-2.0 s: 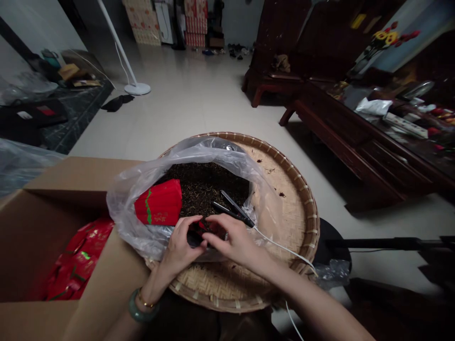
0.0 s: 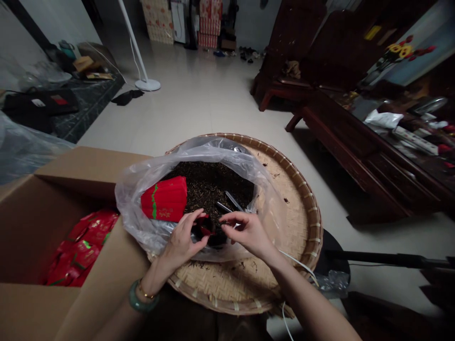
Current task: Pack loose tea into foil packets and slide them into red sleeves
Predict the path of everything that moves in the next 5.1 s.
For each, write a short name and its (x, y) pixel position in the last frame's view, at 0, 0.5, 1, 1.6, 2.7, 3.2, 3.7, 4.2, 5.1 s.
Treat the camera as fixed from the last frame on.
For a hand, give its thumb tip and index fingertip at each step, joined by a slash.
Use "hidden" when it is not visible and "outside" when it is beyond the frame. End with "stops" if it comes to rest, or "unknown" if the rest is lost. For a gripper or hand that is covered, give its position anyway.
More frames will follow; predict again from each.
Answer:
red foil tea packet: (203, 228) (197, 228) (198, 227) (202, 227) (210, 228) (212, 240) (207, 235) (207, 235) (207, 241)
black handheld heat sealer: (236, 209) (236, 209) (236, 209) (236, 209) (236, 209) (236, 209) (234, 208) (238, 210) (223, 220)
left hand: (204, 232)/(204, 209) (201, 230)/(199, 208) (200, 229)/(202, 210) (204, 231)/(206, 212) (210, 233)/(210, 223) (223, 244)/(222, 235) (220, 234)/(217, 226) (219, 232)/(216, 226) (223, 237)/(218, 233)
right hand: (222, 226)/(217, 223) (223, 225)/(218, 220) (222, 222)/(219, 221) (224, 221)/(223, 217) (222, 221)/(217, 215) (209, 221)/(216, 232) (232, 216)/(234, 198) (239, 220)/(233, 206) (227, 229)/(219, 222)

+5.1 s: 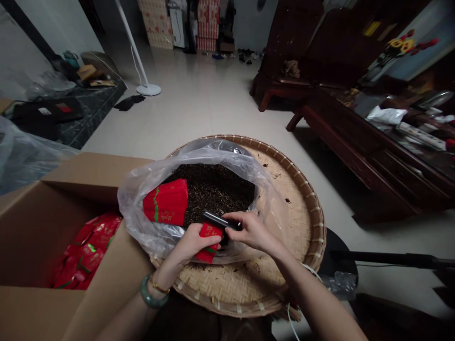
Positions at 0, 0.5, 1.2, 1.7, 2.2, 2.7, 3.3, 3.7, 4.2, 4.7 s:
red foil tea packet: hidden hidden hidden (166, 199) (188, 225) (201, 244) (208, 234) (212, 228) stops
black handheld heat sealer: (223, 222) (237, 207) (245, 214) stops
left hand: (224, 239)/(219, 235) (222, 237)/(217, 234) (224, 246)/(220, 243) (179, 217)/(182, 207) (190, 220)/(185, 215) (208, 225)/(200, 222) (210, 234)/(209, 224) (208, 234)/(209, 227) (199, 221)/(210, 220) (207, 236)/(216, 219)
right hand: (228, 231)/(220, 223) (240, 215)/(238, 206) (218, 211)/(217, 220) (224, 206)/(215, 215) (212, 221)/(207, 208) (214, 227)/(205, 214) (218, 223)/(215, 225) (221, 224)/(218, 226) (223, 229)/(208, 236) (217, 224)/(201, 237)

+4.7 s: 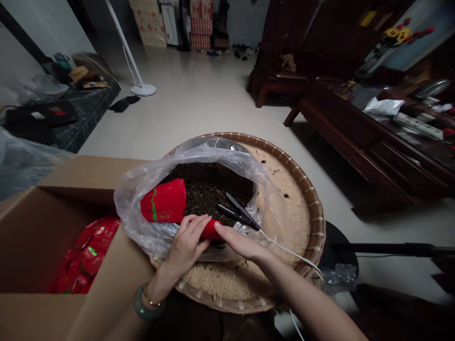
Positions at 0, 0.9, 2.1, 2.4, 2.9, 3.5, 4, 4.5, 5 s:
red foil tea packet: (209, 229) (184, 223) (186, 223) (187, 223) (190, 222) (192, 222) (199, 222) (204, 227) (204, 227)
left hand: (206, 235)/(214, 218) (191, 224)/(187, 211) (193, 224)/(187, 211) (193, 224)/(188, 211) (196, 225)/(192, 211) (198, 225)/(194, 212) (202, 227)/(200, 212) (206, 233)/(208, 214) (209, 232)/(208, 212)
right hand: (215, 223)/(200, 236) (203, 232)/(194, 215) (207, 223)/(200, 211) (210, 222)/(204, 215) (226, 206)/(219, 206) (226, 213)/(217, 212) (235, 202)/(222, 212) (222, 211)/(214, 210) (215, 222)/(210, 209)

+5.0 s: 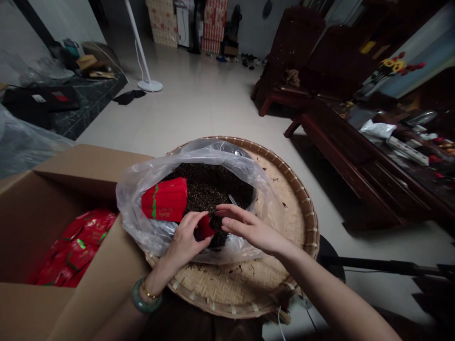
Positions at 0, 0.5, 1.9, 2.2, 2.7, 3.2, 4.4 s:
red foil tea packet: (204, 227) (206, 228) (208, 230) (210, 235) (211, 235) (206, 232) (210, 236)
black handheld heat sealer: (237, 207) (237, 207) (237, 207) (237, 207) (242, 209) (242, 203) (232, 216)
left hand: (208, 233)/(209, 213) (208, 234)/(211, 215) (212, 236)/(210, 213) (214, 243)/(213, 233) (224, 243)/(220, 234) (219, 238)/(215, 230) (207, 216)/(221, 231)
right hand: (221, 223)/(214, 209) (218, 227)/(212, 209) (217, 226)/(210, 226) (215, 222)/(212, 215) (224, 206)/(223, 208) (238, 212)/(236, 199) (230, 223)/(224, 216)

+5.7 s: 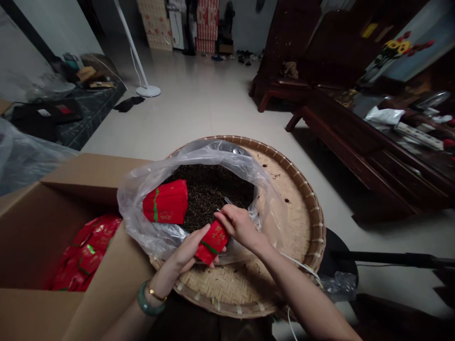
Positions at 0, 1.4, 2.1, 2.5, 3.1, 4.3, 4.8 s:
red foil tea packet: (166, 203) (200, 236) (206, 225) (207, 226) (213, 227) (201, 220) (203, 222)
left hand: (213, 224)/(224, 236) (204, 222)/(200, 221) (207, 227)/(209, 221) (203, 218)/(209, 215) (211, 236)/(212, 214) (201, 226)/(197, 211) (203, 228)/(200, 212)
right hand: (214, 213)/(218, 224) (211, 226)/(205, 207) (221, 219)/(218, 220) (215, 227)/(208, 225) (224, 216)/(207, 228) (221, 233)/(216, 228) (220, 243)/(210, 229)

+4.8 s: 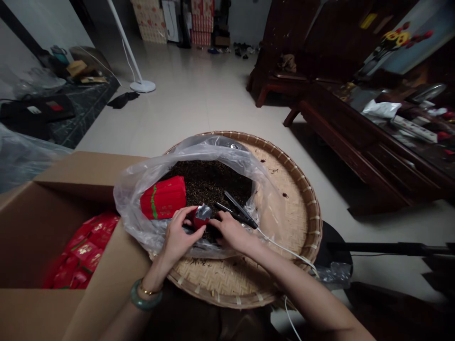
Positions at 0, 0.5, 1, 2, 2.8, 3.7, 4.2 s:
right hand: (219, 238)/(208, 224) (216, 233)/(210, 221) (218, 222)/(213, 211) (232, 203)/(222, 211) (217, 206)/(213, 211) (227, 202)/(216, 201) (214, 227)/(209, 212)

